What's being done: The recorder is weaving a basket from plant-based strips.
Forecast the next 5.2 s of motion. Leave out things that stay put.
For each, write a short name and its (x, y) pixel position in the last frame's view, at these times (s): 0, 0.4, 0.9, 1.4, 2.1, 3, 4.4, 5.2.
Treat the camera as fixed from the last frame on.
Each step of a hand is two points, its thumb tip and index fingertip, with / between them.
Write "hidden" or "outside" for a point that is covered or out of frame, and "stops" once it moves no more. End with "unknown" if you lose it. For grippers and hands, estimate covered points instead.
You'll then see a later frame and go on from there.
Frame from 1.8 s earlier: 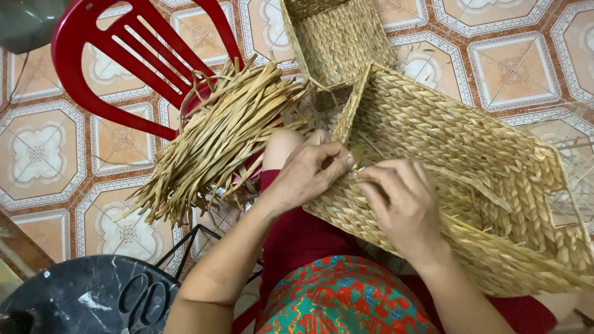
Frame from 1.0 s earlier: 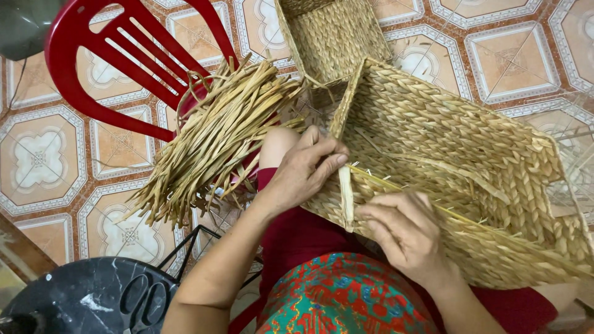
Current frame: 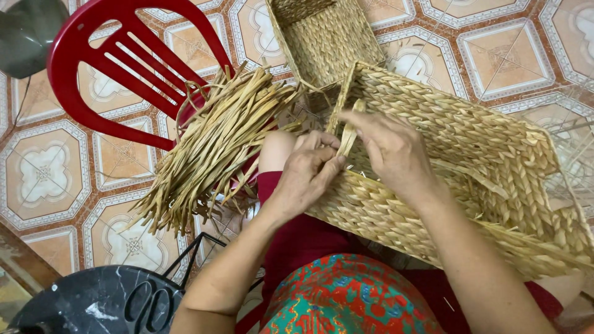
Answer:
short flat plant strip: (350, 132) (352, 157) (354, 154) (354, 160) (352, 167) (357, 188) (351, 164) (355, 166)
left hand: (343, 163)/(339, 165) (352, 178)/(348, 165) (349, 176)/(346, 159) (345, 178)/(341, 161) (346, 160)/(339, 168) (342, 177)/(353, 171) (351, 179)/(347, 156) (355, 170)/(344, 164)
right hand: (365, 132)/(357, 109) (369, 149)/(363, 145) (370, 147)/(364, 143) (360, 166)/(358, 158) (369, 176)/(368, 161) (365, 207)/(366, 206) (358, 158)/(354, 153) (361, 171)/(358, 167)

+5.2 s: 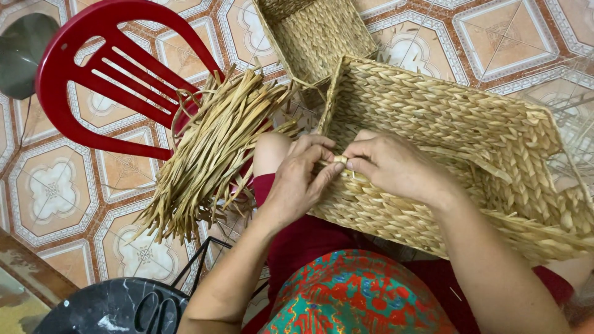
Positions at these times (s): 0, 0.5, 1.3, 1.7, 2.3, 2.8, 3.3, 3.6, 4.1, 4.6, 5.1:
short flat plant strip: (342, 162) (345, 168) (348, 185) (348, 158) (350, 145) (345, 162) (346, 165) (346, 166) (356, 173) (354, 178) (358, 173)
left hand: (341, 168)/(330, 162) (342, 159)/(331, 164) (332, 172)/(338, 166) (348, 171)/(338, 166) (348, 161)/(342, 163) (347, 173)/(340, 167) (348, 178)/(339, 166) (347, 177)/(341, 154) (348, 177)/(347, 157) (353, 164)/(347, 163) (343, 174)/(352, 163)
right hand: (349, 167)/(346, 163) (347, 178)/(347, 171) (354, 187)/(356, 182) (355, 167)/(358, 151) (363, 150)/(359, 139) (353, 163)/(351, 154) (356, 164)/(356, 163) (355, 163)/(356, 166) (359, 171)/(365, 177) (360, 184)/(357, 171) (363, 180)/(362, 177)

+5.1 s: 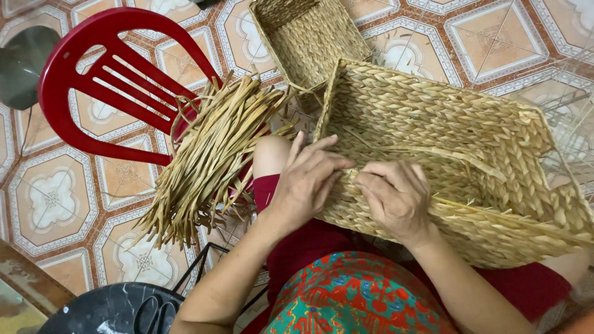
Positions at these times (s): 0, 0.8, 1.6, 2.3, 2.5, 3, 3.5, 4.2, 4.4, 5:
large rectangular woven basket: (441, 164) (442, 167) (440, 166) (432, 171) (431, 171) (414, 171) (386, 156) (446, 173) (431, 156) (411, 143)
left hand: (338, 176)/(348, 164) (350, 178)/(351, 168) (343, 172)/(343, 165) (334, 179)/(332, 167) (326, 175)/(328, 168) (318, 172)/(315, 172) (284, 171)/(286, 170) (335, 173)/(339, 165) (332, 183)/(333, 166) (322, 183)/(326, 179)
right hand: (358, 181)/(358, 178) (359, 182)/(360, 179) (349, 179)/(358, 172) (342, 169)/(348, 168) (339, 171)/(345, 170) (342, 165)/(343, 161) (297, 182)/(298, 166) (345, 175)/(353, 171) (343, 181)/(347, 172) (456, 117)/(455, 118)

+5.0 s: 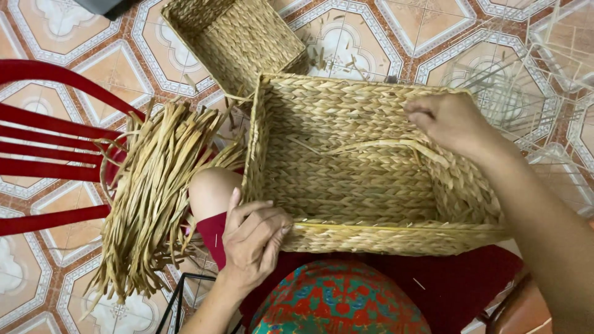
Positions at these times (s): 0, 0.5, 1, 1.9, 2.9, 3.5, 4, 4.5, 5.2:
large rectangular woven basket: (367, 165) (356, 151) (365, 183) (371, 209) stops
long flat plant strip: (385, 143) (375, 144) (411, 128) (381, 218) (378, 224) (378, 237) (385, 236) (392, 226) (396, 248)
left hand: (284, 224)/(287, 221) (283, 220)/(286, 216) (281, 225)/(279, 218) (383, 245)/(397, 233) (373, 244)/(376, 233) (371, 250)/(371, 246) (381, 265)/(381, 259) (385, 272)/(384, 267) (384, 282)/(383, 273)
right hand: (409, 118)/(408, 116) (434, 158)/(435, 164) (447, 156)/(437, 135) (422, 302)/(415, 286) (380, 258)/(368, 258) (381, 234)/(378, 229) (386, 223)/(380, 226) (396, 198)/(390, 192) (390, 172)/(382, 171)

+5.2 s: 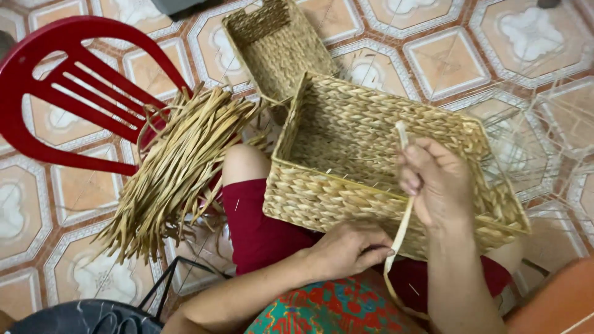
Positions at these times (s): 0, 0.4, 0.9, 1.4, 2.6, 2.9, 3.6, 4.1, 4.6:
long flat plant strip: (406, 218) (371, 241) (363, 241) (368, 255) (364, 253) (366, 254) (338, 194) (318, 181) (367, 263)
left hand: (388, 255)/(388, 248) (299, 171)/(300, 160) (306, 178)/(312, 175) (304, 182)/(315, 177) (316, 183)/(317, 176) (314, 179)/(316, 175) (320, 179)/(316, 177) (312, 185)/(316, 177) (319, 186)/(317, 178)
right hand: (412, 149)/(405, 148) (362, 196)/(359, 191) (348, 190)/(349, 182) (341, 190)/(344, 181) (341, 190)/(345, 185) (345, 188)/(348, 182) (333, 192)/(334, 184) (327, 182)/(330, 179) (325, 189)/(329, 176)

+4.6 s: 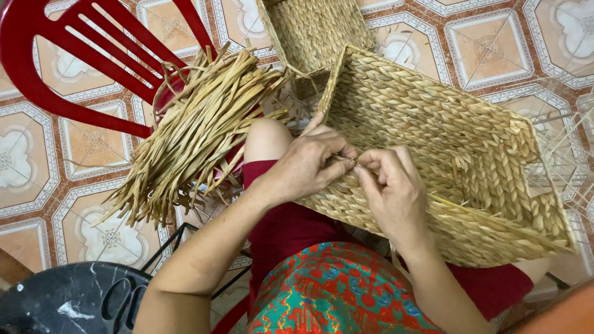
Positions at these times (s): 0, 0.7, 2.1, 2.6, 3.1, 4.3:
long flat plant strip: (394, 255) (374, 175) (465, 249) (408, 48) (428, 56) (475, 58)
left hand: (351, 168)/(349, 158) (354, 157)/(350, 155) (362, 156)/(355, 154) (361, 164)/(352, 157) (353, 153)/(351, 155) (356, 150)/(351, 147)
right hand: (357, 171)/(364, 159) (378, 180)/(385, 173) unknown

